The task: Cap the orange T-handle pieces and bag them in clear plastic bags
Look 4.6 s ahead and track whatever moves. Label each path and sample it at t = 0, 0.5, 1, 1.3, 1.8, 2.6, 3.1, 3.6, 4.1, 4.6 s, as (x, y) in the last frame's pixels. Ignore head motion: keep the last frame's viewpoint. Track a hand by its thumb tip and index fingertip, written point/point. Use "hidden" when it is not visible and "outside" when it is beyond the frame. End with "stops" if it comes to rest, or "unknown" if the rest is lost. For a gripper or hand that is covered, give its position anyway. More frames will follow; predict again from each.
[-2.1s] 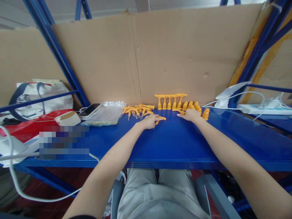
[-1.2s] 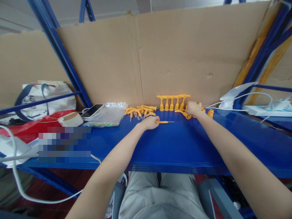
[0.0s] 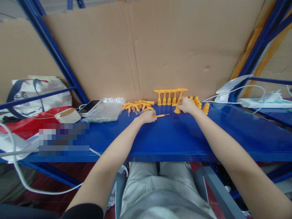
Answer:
orange T-handle corkscrew: (159, 116) (159, 116) (158, 114) (157, 112) (156, 110) stops
orange plastic cap: (179, 104) (177, 110) (174, 108) (170, 108) (172, 108) (172, 108) (167, 110) stops
left hand: (154, 118)/(155, 117) (154, 118)/(155, 117) (154, 116)/(154, 115) (153, 115)/(154, 112) (153, 113)/(153, 109) stops
right hand: (178, 105)/(178, 102) (175, 114)/(176, 115) (176, 111)/(173, 108) (170, 110)/(167, 106) (173, 110)/(171, 106) (173, 111)/(169, 108) (167, 111)/(162, 109) (165, 112)/(163, 106) (167, 108)/(168, 108) (167, 108)/(168, 106)

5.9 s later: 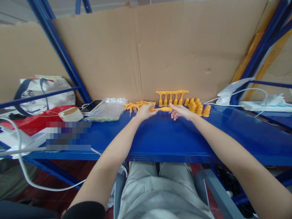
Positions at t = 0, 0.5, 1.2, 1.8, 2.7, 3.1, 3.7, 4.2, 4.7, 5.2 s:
orange T-handle corkscrew: (156, 109) (157, 109) (157, 109) (157, 109) (157, 109) (157, 109) (159, 108) (173, 104) (175, 107) (173, 107)
orange plastic cap: (167, 109) (167, 109) (166, 109) (166, 109) (166, 109) (166, 109) (169, 106) (181, 103) (180, 110) (178, 111)
left hand: (156, 111)/(154, 108) (157, 110)/(154, 109) (157, 110)/(154, 108) (157, 110)/(154, 108) (157, 110)/(154, 108) (157, 110)/(154, 108) (156, 111)/(156, 103) (148, 113)/(148, 110) (145, 113)/(147, 111) (146, 111)/(147, 112)
right hand: (168, 104)/(170, 112) (168, 107)/(171, 111) (168, 106)/(171, 111) (168, 109)/(170, 109) (167, 108)/(168, 109) (167, 108)/(168, 109) (170, 104)/(173, 104) (180, 106)/(179, 102) (182, 113)/(179, 108) (179, 113)/(176, 107)

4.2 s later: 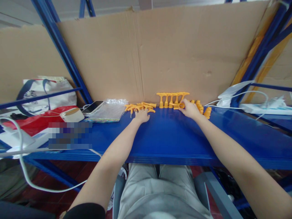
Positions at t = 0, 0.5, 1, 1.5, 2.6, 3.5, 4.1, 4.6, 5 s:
orange plastic cap: (182, 105) (181, 112) (179, 113) (178, 114) (178, 114) (178, 114) (178, 114) hidden hidden
orange T-handle corkscrew: hidden hidden hidden (141, 110) (149, 117) (153, 118) (158, 111) (158, 112) (158, 110)
orange plastic cap: hidden hidden hidden hidden hidden (189, 103) (177, 108) (173, 109) (168, 109)
left hand: (148, 115)/(148, 111) (146, 114)/(148, 112) (147, 113)/(148, 113) (146, 112)/(145, 112) (155, 111)/(152, 114) (154, 119)/(150, 119) (155, 114)/(155, 110) (156, 114)/(156, 111) (156, 112)/(156, 108)
right hand: (180, 108)/(180, 104) (183, 115)/(180, 109) (180, 115)/(176, 108) (181, 114)/(174, 111) (198, 107)/(198, 105) (188, 105)/(191, 102) (176, 110)/(173, 107) (172, 111)/(169, 108) (169, 111)/(164, 107)

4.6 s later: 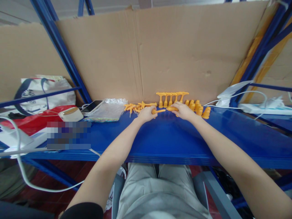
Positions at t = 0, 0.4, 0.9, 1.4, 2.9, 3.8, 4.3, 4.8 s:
left hand: (155, 114)/(156, 111) (156, 111)/(156, 108) (155, 112)/(155, 109) (156, 111)/(155, 108) (158, 110)/(154, 107) (158, 110)/(155, 106) (158, 110)/(155, 106) (157, 109)/(156, 103)
right hand: (171, 111)/(169, 108) (168, 111)/(163, 107) (170, 110)/(166, 104) (171, 105)/(169, 107) (169, 110)/(169, 107) (169, 108)/(168, 108) (169, 102)/(170, 112) (172, 102)/(171, 106)

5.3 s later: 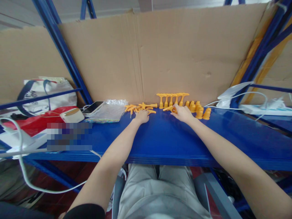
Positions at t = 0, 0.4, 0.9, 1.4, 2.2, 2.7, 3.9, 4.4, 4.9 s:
orange T-handle corkscrew: (150, 112) (150, 112) (151, 114) (150, 114) (151, 111) (151, 115) (156, 114) (157, 112) (160, 110)
orange plastic cap: hidden hidden hidden hidden hidden hidden (178, 107) (170, 111) (169, 110)
left hand: (148, 116)/(150, 114) (148, 116)/(150, 115) (149, 116)/(152, 117) (148, 116)/(152, 116) (153, 111)/(152, 111) (153, 114)/(152, 114) (153, 115)/(155, 114) (154, 113)/(155, 112) (156, 112)/(158, 109)
right hand: (172, 113)/(173, 108) (172, 116)/(170, 112) (172, 115)/(171, 113) (175, 111)/(172, 109) (192, 108)/(192, 104) (192, 109)/(193, 106) (176, 110)/(175, 107) (169, 113)/(166, 110) (169, 112)/(165, 109)

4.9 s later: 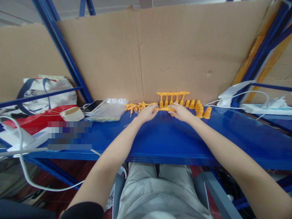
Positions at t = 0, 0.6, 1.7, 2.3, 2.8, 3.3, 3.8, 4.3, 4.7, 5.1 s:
right hand: (169, 111)/(165, 108) (171, 111)/(168, 102) (171, 103)/(172, 111) (170, 101)/(172, 110) (171, 104)/(171, 110) (171, 110)/(169, 103) (170, 104)/(171, 109) (170, 109)/(169, 106) (169, 106)/(170, 109) (170, 104)/(170, 111)

